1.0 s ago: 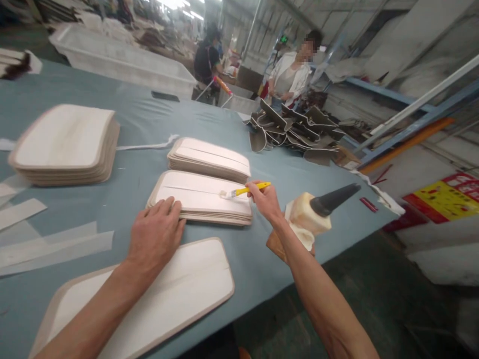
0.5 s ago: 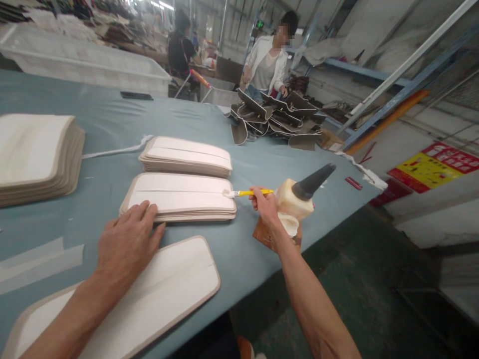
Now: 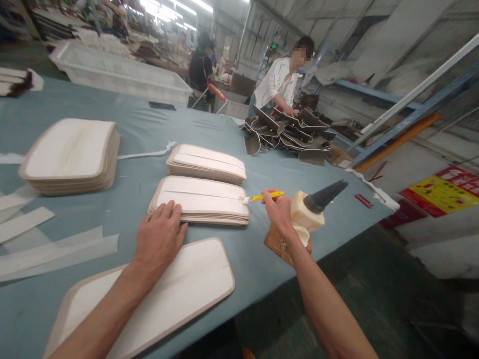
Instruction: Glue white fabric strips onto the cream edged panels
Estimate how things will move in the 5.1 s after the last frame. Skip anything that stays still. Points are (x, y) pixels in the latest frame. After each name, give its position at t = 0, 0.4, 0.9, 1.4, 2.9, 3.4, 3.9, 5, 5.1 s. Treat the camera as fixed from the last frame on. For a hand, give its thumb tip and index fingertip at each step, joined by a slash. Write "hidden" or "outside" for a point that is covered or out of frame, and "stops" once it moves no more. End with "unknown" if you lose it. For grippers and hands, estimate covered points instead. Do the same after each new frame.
yellow-handled glue brush: (262, 197) (215, 178) (159, 172) (197, 184) (233, 194) (222, 200) stops
cream-edged white panel: (201, 197) (201, 197) (201, 197) (201, 197) (165, 134) (167, 178) (134, 255) (167, 293) (168, 293)
left hand: (182, 221)/(179, 207) (181, 224)/(182, 207) (182, 224)/(181, 208) (182, 225)/(181, 208) (131, 171)/(135, 167) (93, 219)/(95, 196) (44, 304)/outside outside/(65, 358) outside/(65, 357)
right hand: (264, 191)/(263, 197) (212, 175)/(213, 181) (156, 169)/(159, 177) (198, 177)/(196, 182) (242, 188)/(238, 192) (247, 197)/(250, 196) (206, 243)/(217, 248) (218, 265)/(227, 253) (217, 265)/(227, 254)

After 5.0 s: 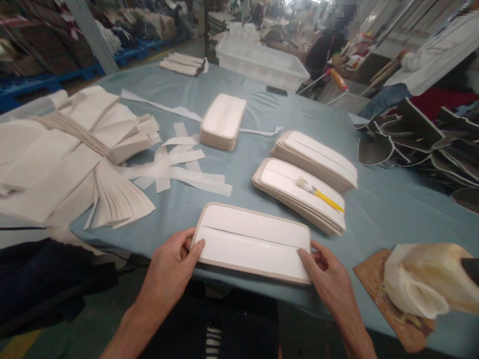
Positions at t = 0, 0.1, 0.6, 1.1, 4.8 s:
left hand: (201, 239)/(199, 235) (201, 239)/(199, 235) (199, 235)/(197, 231) (200, 234)/(196, 232) (145, 196)/(173, 216)
right hand: (302, 248)/(305, 244) (301, 247)/(304, 245) (304, 252)/(304, 254) (307, 254)/(304, 256) unknown

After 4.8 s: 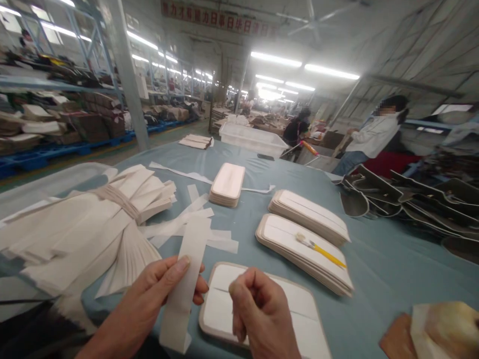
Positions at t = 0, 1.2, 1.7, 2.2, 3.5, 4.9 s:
white fabric strip: (186, 281) (198, 296) (239, 305) (250, 308) (261, 328) (264, 339)
white fabric strip: (184, 284) (181, 296) (168, 253) (194, 240) stops
left hand: (192, 258)/(201, 276) (196, 280)/(199, 283) (183, 225)/(182, 231) unknown

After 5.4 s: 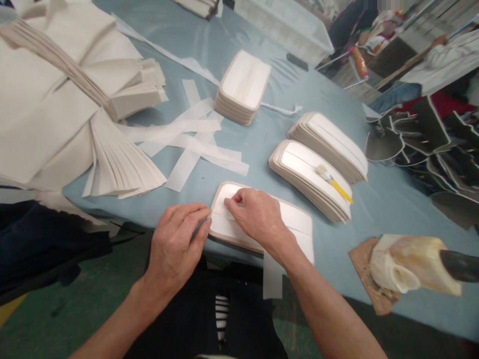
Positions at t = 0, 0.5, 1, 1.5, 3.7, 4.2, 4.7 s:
white fabric strip: (268, 249) (269, 251) (269, 253) (267, 246) (274, 214) (260, 210) (281, 218)
left hand: (206, 221)/(212, 215) (214, 208)/(216, 200) (216, 207)/(218, 200) (218, 209)/(220, 202) unknown
right hand: (231, 199)/(234, 209) (231, 197)/(234, 206) (230, 197)/(234, 204) (236, 189)/(239, 203) (321, 208)/(318, 211) (318, 215)/(315, 216) (313, 240)/(314, 216)

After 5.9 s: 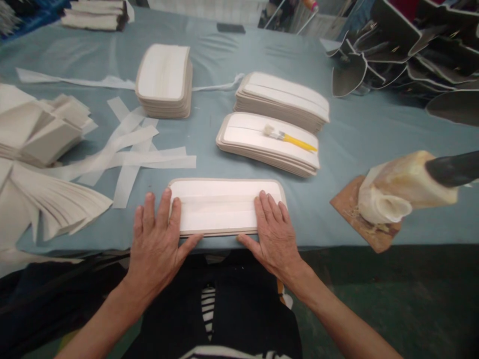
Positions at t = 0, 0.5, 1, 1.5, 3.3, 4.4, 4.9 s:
yellow-handled glue brush: (290, 139) (290, 139) (290, 139) (290, 139) (290, 139) (285, 128) (278, 134)
left hand: (196, 232)/(179, 197) (226, 239)/(216, 200) (230, 237)/(219, 196) (229, 242)/(224, 201) (197, 201)/(198, 175) (253, 156)/(252, 143) (252, 156)/(252, 144)
right hand: (234, 235)/(253, 197) (232, 235)/(254, 197) (217, 251)/(230, 204) (212, 248)/(227, 201) (315, 144)/(312, 133) (297, 137)/(293, 136) (289, 142)/(288, 140)

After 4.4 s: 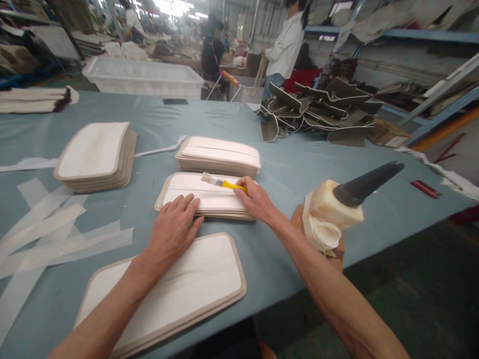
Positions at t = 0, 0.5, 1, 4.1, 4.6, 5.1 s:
yellow-handled glue brush: (225, 184) (221, 191) (222, 186) (396, 254) (259, 196) (191, 179)
right hand: (237, 191)/(235, 189) (231, 196)/(231, 194) (223, 180)/(226, 187) (401, 242)/(397, 249) (266, 189)/(268, 196) (187, 170)/(190, 180)

